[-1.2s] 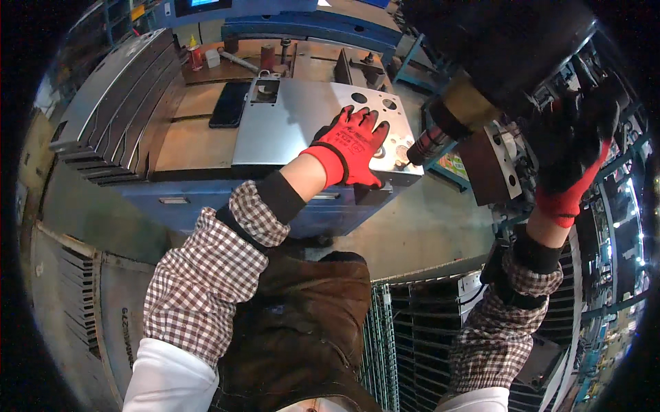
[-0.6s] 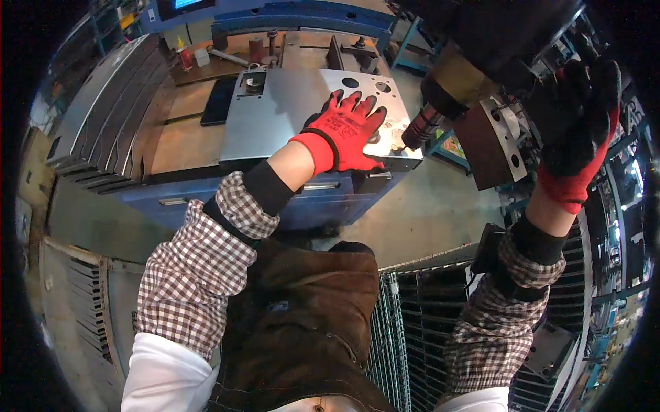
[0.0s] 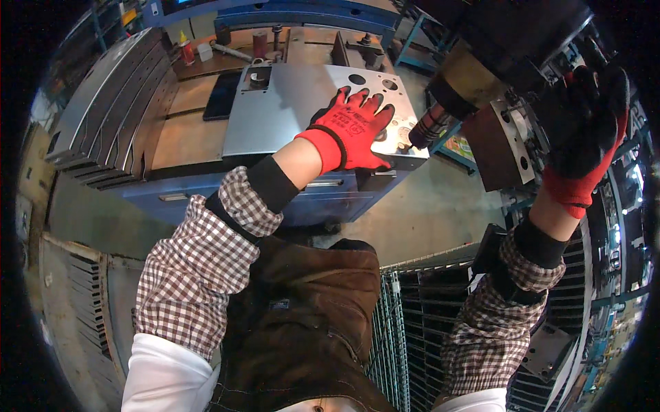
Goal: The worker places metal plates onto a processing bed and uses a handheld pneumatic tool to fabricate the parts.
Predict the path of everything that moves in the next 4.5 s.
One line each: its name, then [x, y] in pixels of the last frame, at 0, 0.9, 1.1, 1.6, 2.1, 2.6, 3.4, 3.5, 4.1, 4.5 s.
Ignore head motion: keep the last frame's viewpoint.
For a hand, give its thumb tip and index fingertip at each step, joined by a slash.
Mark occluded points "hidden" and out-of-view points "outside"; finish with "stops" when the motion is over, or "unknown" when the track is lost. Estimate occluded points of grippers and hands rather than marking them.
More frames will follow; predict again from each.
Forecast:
right hand: [608, 109]/[604, 74] [490, 139]/[487, 123] [435, 147]/[437, 131] [424, 144]/[419, 135] [426, 143]/[420, 136] [422, 149]/[418, 138] [421, 147]/[418, 134] [422, 150]/[420, 137] [605, 165]/[601, 112] [566, 121]/[577, 98]

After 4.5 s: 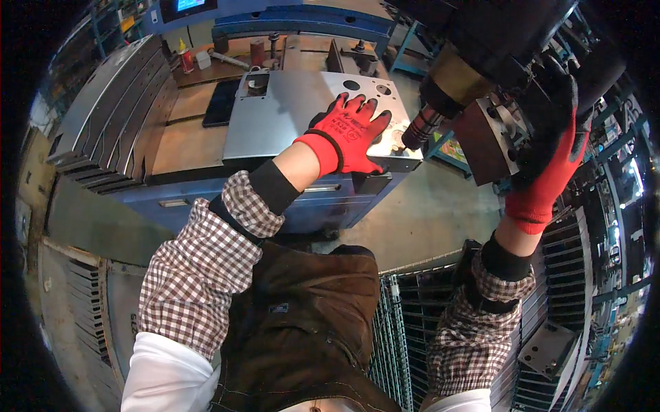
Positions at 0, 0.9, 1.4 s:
black and brass pneumatic tapping tool: [461, 78] [464, 75] [489, 8]
right hand: [557, 114]/[567, 91] [579, 111]/[573, 81] unknown

